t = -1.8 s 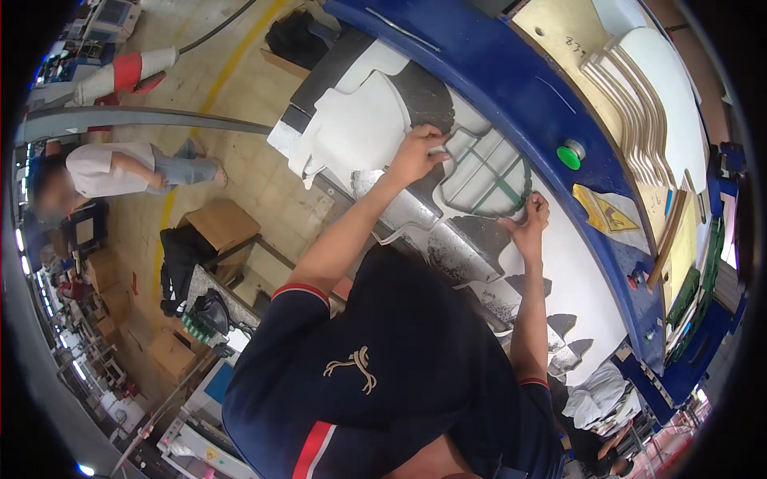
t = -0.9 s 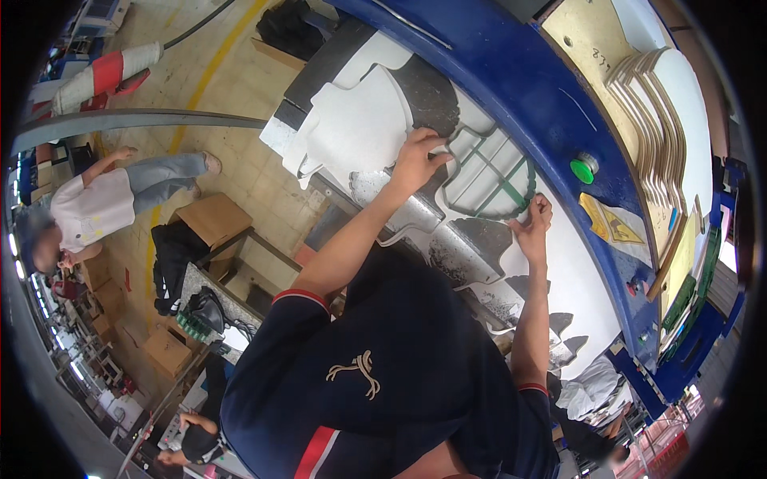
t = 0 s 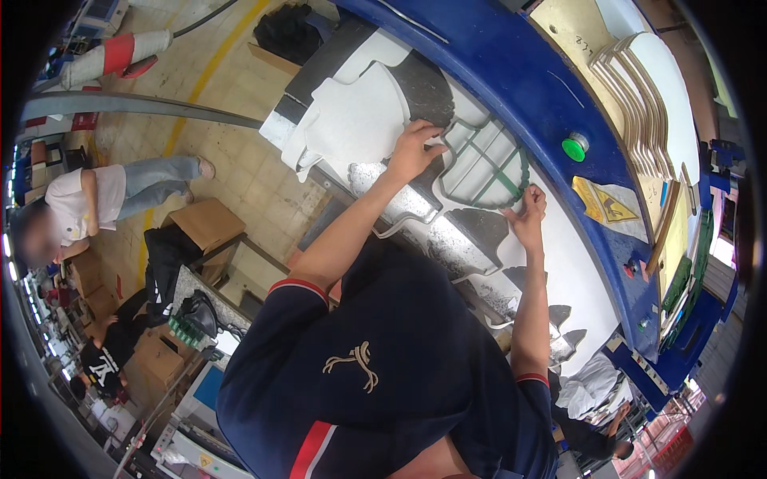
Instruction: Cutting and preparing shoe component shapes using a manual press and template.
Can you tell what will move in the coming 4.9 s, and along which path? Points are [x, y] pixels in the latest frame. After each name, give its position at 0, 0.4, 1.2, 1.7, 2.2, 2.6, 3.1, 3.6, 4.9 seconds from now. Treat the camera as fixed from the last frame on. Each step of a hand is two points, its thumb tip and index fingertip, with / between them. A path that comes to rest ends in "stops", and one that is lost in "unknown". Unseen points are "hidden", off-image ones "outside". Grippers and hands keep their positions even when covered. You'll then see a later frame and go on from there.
left hand: [445, 148]/[441, 132] [444, 148]/[441, 133] [441, 144]/[439, 131] [445, 150]/[442, 136] [406, 182]/[402, 180] [409, 197]/[399, 201] [406, 201]/[399, 204] [435, 209]/[433, 173] [442, 205]/[433, 177]
right hand: [503, 211]/[522, 185] [502, 211]/[522, 185] [500, 206]/[521, 178] [505, 215]/[527, 187] [534, 226]/[537, 217] [526, 217]/[524, 224] [516, 223]/[517, 228] [493, 220]/[518, 193] [494, 214]/[513, 192]

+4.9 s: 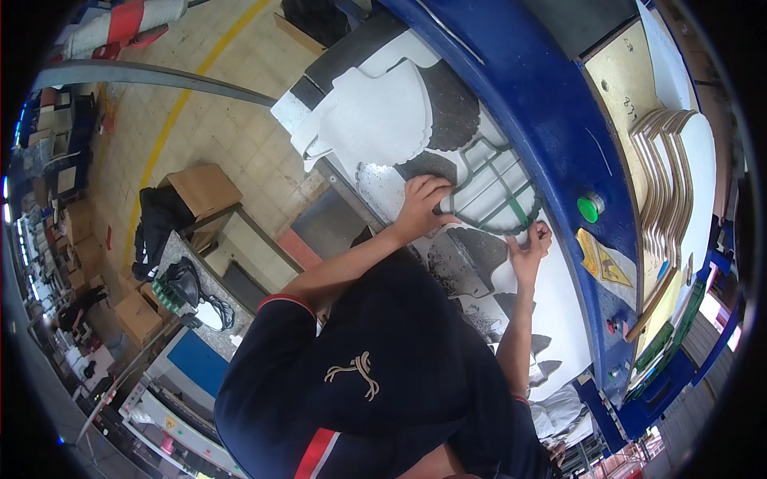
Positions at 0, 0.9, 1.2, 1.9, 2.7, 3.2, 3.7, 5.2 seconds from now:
small wooden-handled hammer: hidden hidden hidden hidden hidden [446, 238] [437, 225] [490, 294]
sliding press table with cutting board: [461, 251] [461, 251] [472, 256] [480, 269] [486, 290] [475, 284] stops
left hand: [455, 221]/[452, 190] [442, 221]/[437, 195] [416, 211]/[402, 214] [444, 204]/[435, 202] [430, 222]/[422, 218] [446, 200]/[426, 207] [437, 201]/[421, 205] [454, 190]/[449, 189]
right hand: [505, 239]/[530, 220] [518, 238]/[538, 225] [554, 253]/[545, 250] [481, 288]/[487, 287] [464, 303]/[475, 298] [459, 229]/[439, 245] [446, 219]/[434, 228] [500, 327]/[491, 321]

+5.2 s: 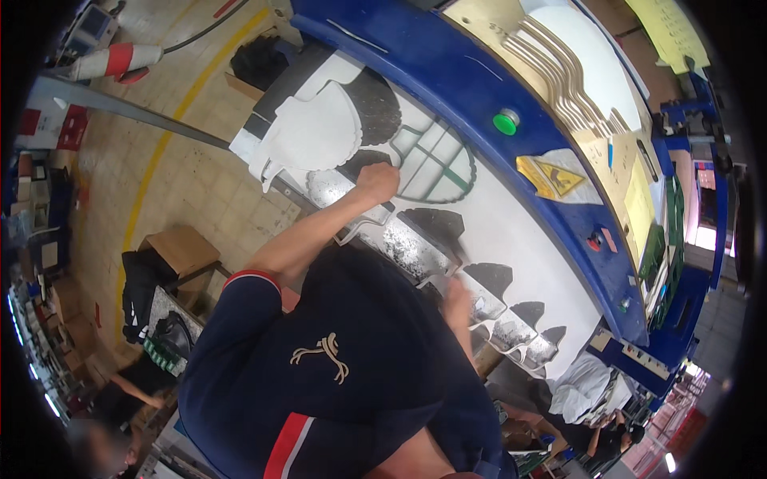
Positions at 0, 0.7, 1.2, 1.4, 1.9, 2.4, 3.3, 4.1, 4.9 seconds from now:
green metal cutting die: [431, 163] [441, 162] [442, 168] [441, 165] [442, 169] [442, 195] [471, 256] [503, 228] [506, 227]
white scalloped shoe cutout: hidden hidden hidden [440, 176] [440, 176] [440, 176] [452, 201] [330, 133] [328, 127]
small wooden-handled hammer: [454, 266] [465, 286] stops
left hand: [393, 182]/[390, 184] [408, 176]/[398, 182] [395, 163]/[395, 168] [393, 145]/[396, 143] [394, 147]/[390, 137] [411, 159]/[414, 140] [428, 207]/[413, 191] [372, 126]/[371, 101] [459, 209]/[462, 188]
right hand: [472, 291]/[463, 291] [469, 260]/[478, 259] [413, 159]/[433, 150] [417, 158]/[433, 150] [412, 163]/[433, 149] [397, 214]/[420, 199] [430, 270]/[452, 252] [469, 212]/[490, 213] [498, 260]/[523, 232]

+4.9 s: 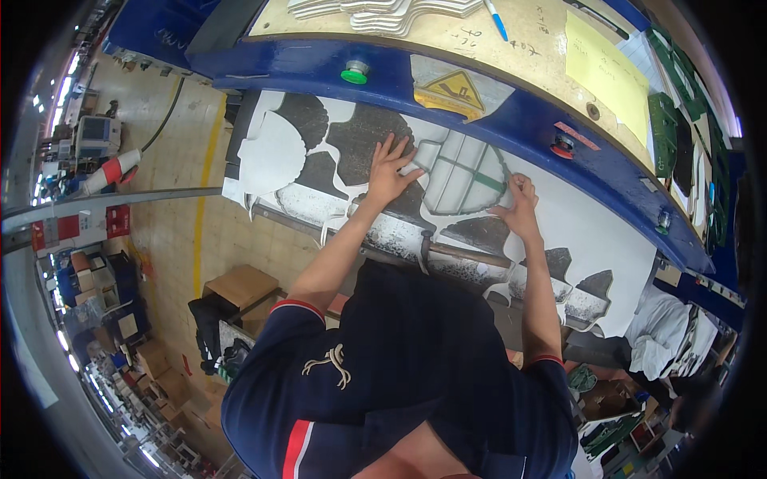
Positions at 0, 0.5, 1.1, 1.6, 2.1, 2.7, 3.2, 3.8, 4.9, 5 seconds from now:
green metal cutting die: [461, 174] [466, 171] [467, 172] [466, 171] [468, 171] [466, 172] [474, 175] [452, 159] [451, 163] [451, 165]
left hand: [422, 174]/[417, 151] [422, 172]/[418, 152] [421, 172]/[418, 157] [420, 170]/[417, 160] [421, 170]/[417, 162] [420, 172]/[417, 149] [427, 171]/[430, 140] [401, 149]/[399, 120] [404, 159]/[402, 133] [404, 161]/[404, 133]
right hand: [491, 212]/[508, 172] [497, 208]/[510, 167] [501, 207]/[511, 171] [501, 207]/[511, 172] [501, 207]/[510, 172] [500, 207]/[510, 173] [504, 209]/[518, 178] [475, 187]/[488, 152] [477, 192]/[487, 153] [478, 194]/[488, 154]

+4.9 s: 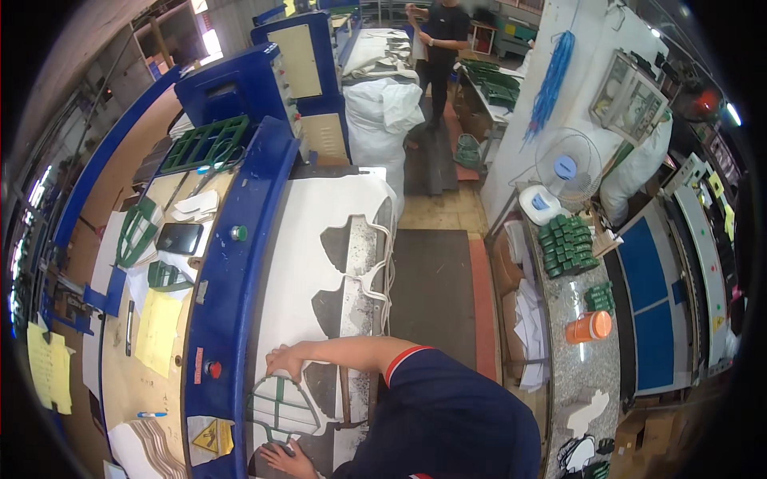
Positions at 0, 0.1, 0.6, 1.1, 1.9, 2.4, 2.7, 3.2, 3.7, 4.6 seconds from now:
green metal cutting die: [285, 407] [287, 407] [284, 405] [283, 405] [283, 403] [291, 394] [289, 389] [286, 396] stops
right hand: [303, 383]/[271, 379] [304, 381]/[271, 378] [305, 381]/[272, 377] [306, 380]/[273, 376] [305, 376]/[272, 373] [311, 370]/[279, 361] [306, 359]/[279, 356] stops

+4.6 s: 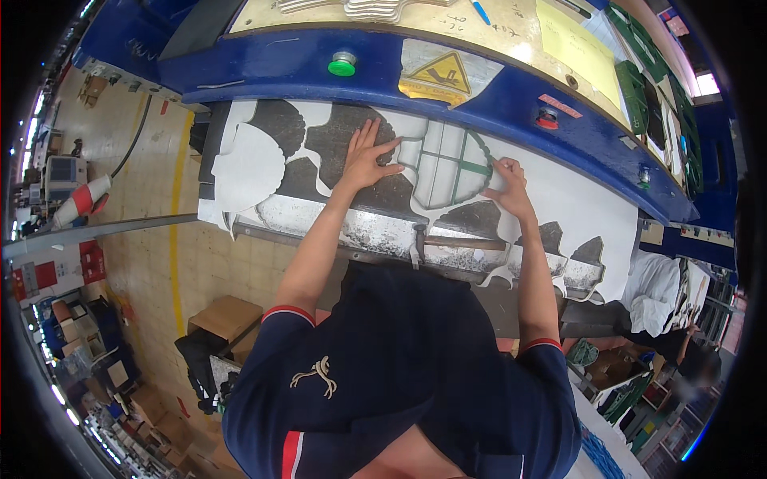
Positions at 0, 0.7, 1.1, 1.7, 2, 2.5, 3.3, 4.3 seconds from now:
green metal cutting die: [446, 164] [447, 162] [445, 162] [446, 162] [446, 162] [445, 162] [446, 162] [451, 145]
sliding press table with cutting board: [413, 222] [413, 222] [413, 222] [413, 222] [413, 222] [413, 222] [413, 222] [425, 167]
left hand: [401, 169]/[401, 140] [404, 170]/[402, 141] [403, 171]/[401, 141] [406, 168]/[403, 139] [407, 167]/[404, 137] [407, 167]/[403, 138] [403, 168]/[401, 138] [406, 184]/[400, 189]
right hand: [485, 194]/[493, 162] [488, 197]/[494, 163] [489, 198]/[493, 163] [489, 193]/[495, 160] [489, 190]/[496, 157] [489, 189]/[495, 157] [486, 194]/[493, 161] [646, 195]/[639, 188]

